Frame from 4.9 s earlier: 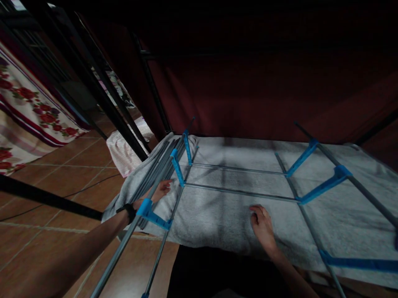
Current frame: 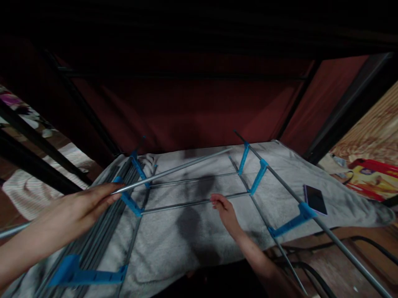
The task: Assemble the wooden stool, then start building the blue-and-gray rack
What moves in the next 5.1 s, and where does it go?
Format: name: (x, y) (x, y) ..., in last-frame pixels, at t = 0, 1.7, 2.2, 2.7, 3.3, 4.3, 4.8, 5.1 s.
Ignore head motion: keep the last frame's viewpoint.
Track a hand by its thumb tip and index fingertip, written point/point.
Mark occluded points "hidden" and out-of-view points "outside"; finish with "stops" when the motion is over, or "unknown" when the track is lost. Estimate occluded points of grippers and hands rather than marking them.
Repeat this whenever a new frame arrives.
gray metal rod: (124, 189) (189, 175) (192, 171) (189, 165) (186, 159) stops
left hand: (113, 198)/(122, 189) (174, 180)/(181, 178) (172, 180)/(175, 180) (172, 173)/(176, 172) (177, 163)/(179, 162) (180, 163)/(182, 161) stops
right hand: (215, 203)/(212, 198) (227, 168)/(228, 167) (223, 158)/(223, 157) (225, 153)/(224, 153) (248, 130)/(248, 132) (244, 145)/(244, 149) unknown

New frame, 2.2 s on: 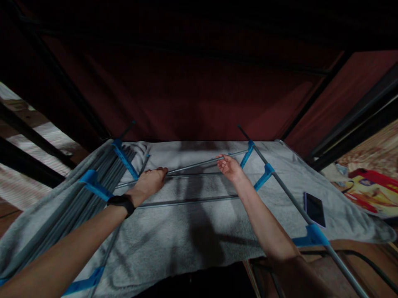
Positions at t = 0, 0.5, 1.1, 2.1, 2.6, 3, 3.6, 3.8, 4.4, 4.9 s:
gray metal rod: (185, 168) (183, 161) (180, 154) (179, 155) (179, 155) (180, 155) (182, 154) (184, 155) (186, 152) (186, 151)
blue-and-gray rack frame: (192, 200) (192, 200) (192, 200) (189, 201) (188, 201) (188, 202) (190, 205) (190, 205) (185, 204) (184, 204)
left hand: (162, 176)/(166, 176) (162, 169)/(167, 168) (169, 158)/(172, 156) (172, 158)/(176, 156) (173, 158)/(176, 156) (173, 160)/(176, 158) (170, 161)/(178, 158) (174, 160)/(174, 155) (124, 146)/(126, 148) (124, 145)/(124, 147)
right hand: (223, 157)/(222, 156) (225, 151)/(224, 151) (255, 127)/(255, 130) (247, 143)/(247, 149) unknown

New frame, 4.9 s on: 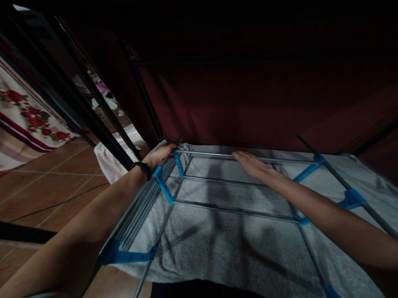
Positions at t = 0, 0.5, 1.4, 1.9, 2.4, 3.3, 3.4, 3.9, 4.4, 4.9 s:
right hand: (241, 159)/(231, 158) (242, 159)/(231, 157) (241, 158)/(232, 156) (241, 159)/(231, 155) (239, 158)/(230, 155) (228, 159)/(232, 159) stops

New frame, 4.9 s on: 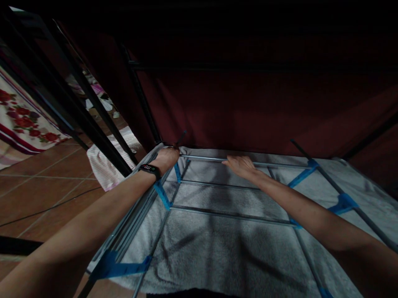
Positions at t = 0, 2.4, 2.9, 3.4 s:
right hand: (224, 163)/(229, 163) (312, 158)/(304, 163) (310, 159)/(304, 163) (308, 160)/(304, 163)

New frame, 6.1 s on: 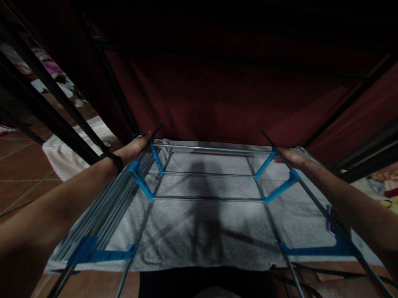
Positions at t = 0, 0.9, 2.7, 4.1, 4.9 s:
blue-and-gray rack frame: hidden (210, 198) (208, 198) (214, 194) (214, 189)

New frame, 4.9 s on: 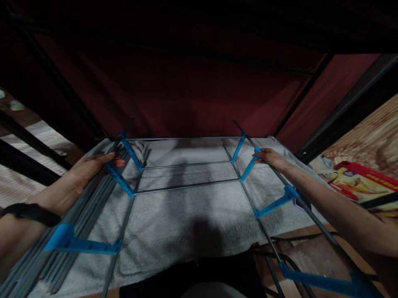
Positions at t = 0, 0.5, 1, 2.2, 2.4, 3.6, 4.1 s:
left hand: (117, 157)/(121, 157) (115, 155)/(120, 155) (121, 140)/(125, 139) (117, 143)/(119, 143) (109, 150)/(115, 153) (112, 163)/(114, 167) (112, 157)/(116, 161)
right hand: (255, 155)/(255, 155) (256, 149)/(254, 152) (245, 139)/(244, 136) (249, 140)/(247, 139) unknown

